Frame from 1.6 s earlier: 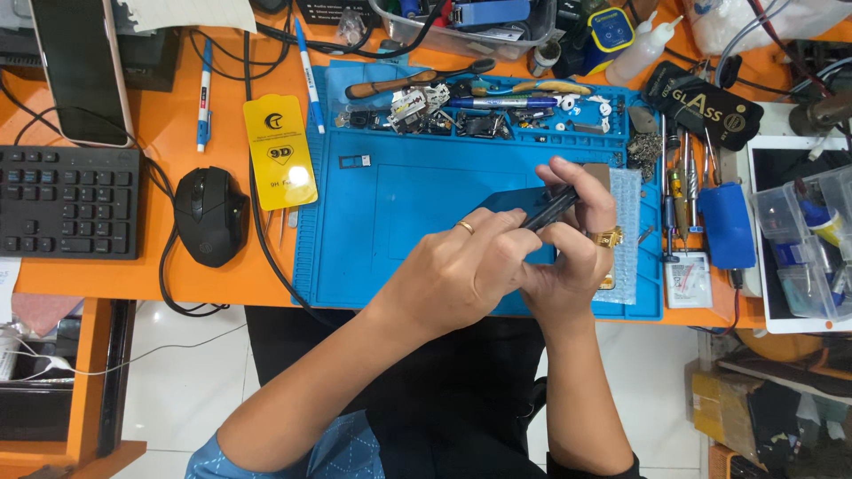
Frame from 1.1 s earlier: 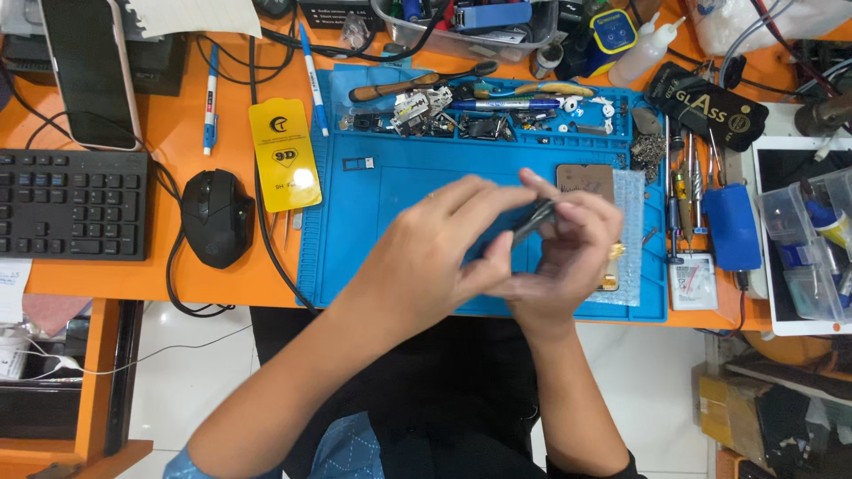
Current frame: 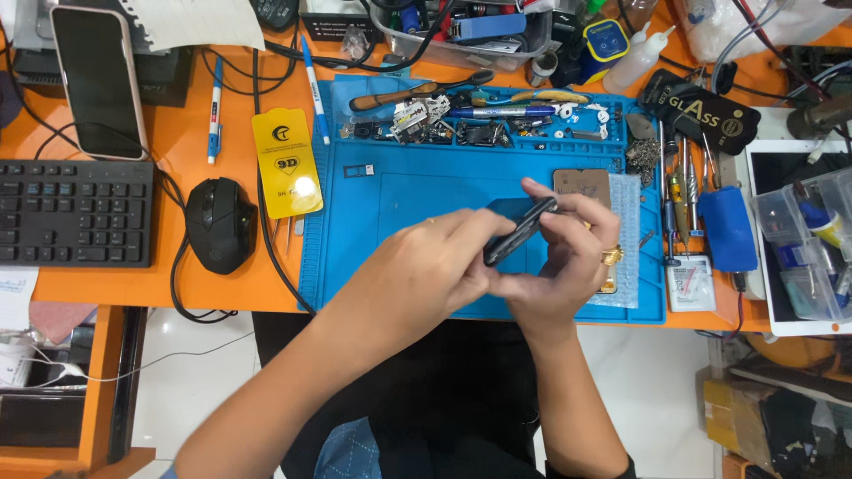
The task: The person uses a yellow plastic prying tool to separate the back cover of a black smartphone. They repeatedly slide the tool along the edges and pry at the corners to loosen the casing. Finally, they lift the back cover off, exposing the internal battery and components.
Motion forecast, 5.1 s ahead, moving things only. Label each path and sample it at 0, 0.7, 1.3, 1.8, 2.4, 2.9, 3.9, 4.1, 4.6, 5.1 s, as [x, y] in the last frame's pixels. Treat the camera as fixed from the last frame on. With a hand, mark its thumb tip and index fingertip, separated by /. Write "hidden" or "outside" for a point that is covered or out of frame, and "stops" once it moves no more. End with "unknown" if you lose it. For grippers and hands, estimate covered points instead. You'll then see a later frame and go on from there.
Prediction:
black smartphone body: [522, 233] [540, 218] [548, 241] [557, 229] [553, 229] [535, 233] [514, 203] [493, 204] [450, 219] [448, 222]
black phone back cover: [514, 221] [530, 208] [523, 230] [531, 214] [525, 211] [529, 212] [509, 190] [491, 191] hidden hidden
yellow plastic prying card: [288, 162] [288, 162] [288, 162] [288, 162] [288, 162] [288, 162] [288, 162] [288, 162] [288, 162] [274, 146]
left hand: [479, 261]/[504, 237] [508, 230]/[509, 230] [502, 281]/[557, 186] [509, 256]/[561, 186] [506, 255]/[554, 182] [523, 257]/[562, 186] [430, 227]/[453, 211] [426, 216]/[441, 200] [315, 160]/[255, 148] [289, 176]/[285, 169]
right hand: [475, 263]/[544, 222] [520, 214]/[551, 211] [514, 264]/[570, 224] [524, 251]/[574, 207] [521, 250]/[572, 209] [550, 252]/[587, 209] [567, 185]/[594, 172] [547, 167]/[570, 162] [467, 267]/[468, 175] [458, 253]/[442, 194]

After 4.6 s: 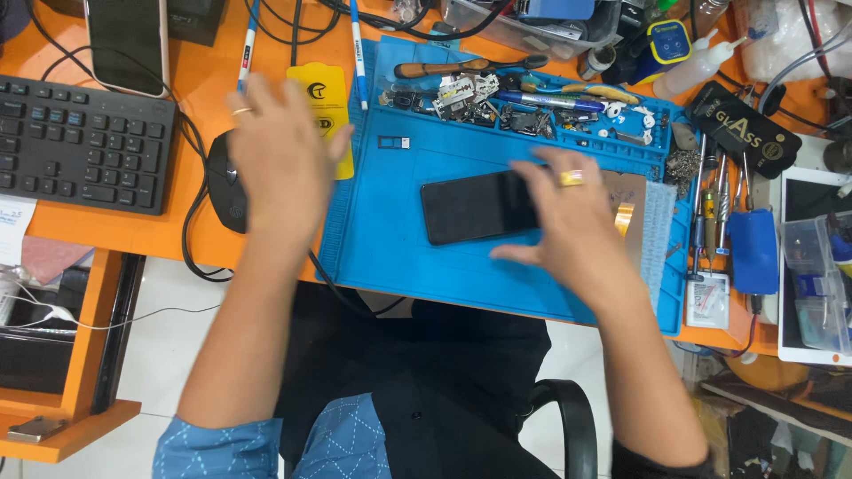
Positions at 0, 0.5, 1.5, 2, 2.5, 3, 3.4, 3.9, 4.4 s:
black smartphone body: [490, 206] [482, 208] [486, 221] [482, 224] [480, 220] [479, 214] [481, 216] [477, 215] [473, 200]
yellow plastic prying card: [325, 109] [323, 104] [493, 144] [483, 151] [439, 159] [468, 131] [462, 149] [429, 141] [406, 150]
left hand: [355, 126]/[294, 102] [336, 138]/[330, 129] [471, 185]/[463, 170] [453, 196]/[441, 173] [435, 187]/[429, 181] [457, 177]/[446, 161] [444, 182]/[433, 187] [434, 174]/[423, 202] [433, 185]/[428, 188]
right hand: [498, 258]/[517, 163] [488, 242]/[481, 179] [487, 259]/[486, 188] [469, 261]/[487, 189] [464, 255]/[486, 186] [460, 251]/[486, 184] [462, 250]/[488, 184] [462, 248]/[487, 185] [458, 232]/[488, 167]

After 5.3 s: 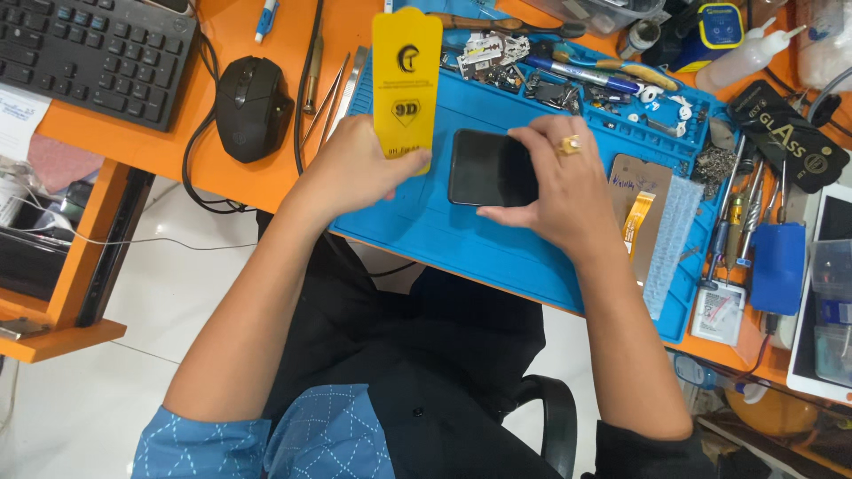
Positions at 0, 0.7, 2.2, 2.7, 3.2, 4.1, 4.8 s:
black smartphone body: [503, 170] [503, 159] [498, 166] [495, 168] [490, 171] [514, 173] [485, 196]
black phone back cover: hidden hidden hidden hidden hidden [517, 153] [492, 181]
yellow plastic prying card: [406, 89] [398, 96] [460, 224] [419, 228] [292, 17] [342, 39] [342, 39]
left hand: [426, 151]/[421, 149] [425, 146]/[421, 154] [439, 186]/[454, 177] [410, 172]/[430, 170] [337, 89]/[284, 29] [469, 154]/[462, 167] [428, 207]/[467, 149]
right hand: [475, 211]/[513, 137] [478, 181]/[514, 130] [496, 206]/[515, 130] [501, 212]/[515, 129] [496, 212]/[519, 134] [500, 173]/[489, 155] [523, 236]/[557, 139]

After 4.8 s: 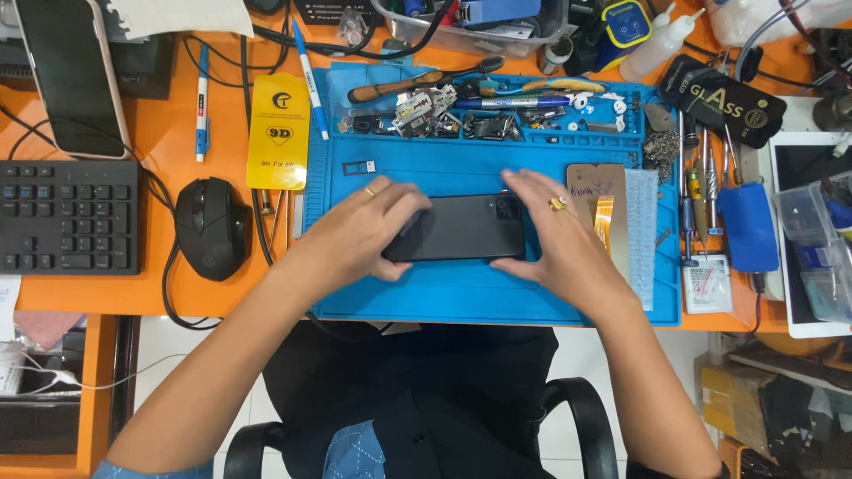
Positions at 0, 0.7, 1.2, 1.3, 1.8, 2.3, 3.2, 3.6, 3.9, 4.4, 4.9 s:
black smartphone body: [455, 232] [459, 228] [459, 228] [459, 228] [459, 228] [459, 228] [459, 228] [459, 228] [459, 228] [458, 226] [482, 204]
black phone back cover: [455, 226] [458, 204] [460, 184] [462, 177] [459, 171] [456, 172] [471, 157] [635, 187] [650, 222] stops
left hand: [404, 265]/[423, 204] [416, 232]/[423, 196] [408, 189]/[422, 168] [414, 189]/[420, 142] [445, 217]/[453, 196] [473, 208]/[484, 198] [431, 209]/[430, 198] [343, 254]/[343, 250] [362, 255]/[355, 243] [431, 263]/[435, 191] [463, 261]/[430, 196]
right hand: [500, 267]/[503, 174] [503, 218]/[505, 167] [514, 185]/[505, 165] [521, 178]/[511, 161] [522, 170]/[518, 151] [521, 170]/[518, 151] [530, 165]/[535, 149] [693, 221]/[712, 180] [721, 254]/[754, 227] [492, 255]/[503, 194] [481, 212]/[505, 175]

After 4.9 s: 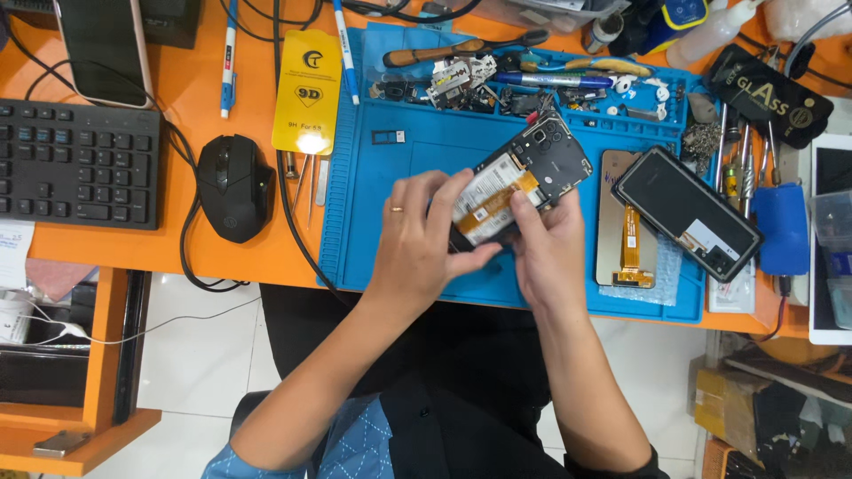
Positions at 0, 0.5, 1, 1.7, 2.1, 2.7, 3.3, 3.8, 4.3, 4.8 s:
black smartphone body: [514, 186] [509, 215] [597, 165] [588, 197] [515, 186] [479, 208] [484, 214] stops
yellow plastic prying card: [307, 92] [307, 92] [307, 92] [307, 92] [307, 92] [307, 92] [307, 92] [307, 92] [312, 85] [321, 41]
left hand: [491, 243]/[468, 172] [314, 147]/[333, 136] [424, 197]/[414, 151] [427, 258]/[442, 243] [376, 219]/[393, 209] [320, 79]/[334, 81] [399, 30]/[404, 26] [479, 66]/[478, 76] [344, 142]/[290, 89] [298, 99]/[294, 96]
right hand: [515, 194]/[542, 158] [497, 216]/[490, 172] [591, 124]/[533, 111] [640, 158]/[521, 142] [506, 229]/[513, 134] [465, 253]/[452, 175] [616, 159]/[601, 155] [515, 194]/[517, 201] [510, 192]/[509, 206] [513, 189]/[509, 200]

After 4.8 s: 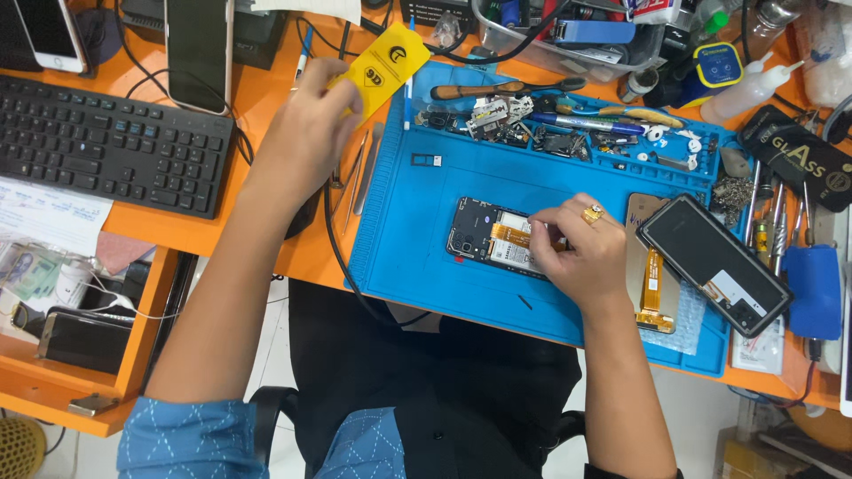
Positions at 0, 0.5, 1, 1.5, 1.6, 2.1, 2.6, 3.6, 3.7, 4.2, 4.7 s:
black smartphone body: [506, 238] [506, 238] [506, 238] [489, 238] stops
small brass-colored screwdriver: hidden hidden [278, 125] [406, 208] [404, 212] [397, 219] [398, 219] [403, 187] [422, 171] [456, 168] [466, 178]
left hand: [353, 119]/[350, 115] [335, 148]/[318, 137] [295, 126]/[284, 129] [428, 211]/[417, 210] [427, 214]/[417, 216] [419, 219]/[415, 222] [421, 219]/[415, 222] [428, 195]/[432, 173] [439, 184]/[443, 140] [465, 186]/[464, 141] [477, 188]/[484, 155]
right hand: [538, 218]/[534, 228] [539, 207]/[538, 223] [535, 208]/[528, 210] [496, 216]/[498, 214] [495, 213]/[498, 213] [500, 212]/[501, 210] [499, 213]/[500, 213] [500, 222]/[496, 212] [499, 216]/[495, 214] [493, 211]/[494, 213] [496, 212]/[499, 218]

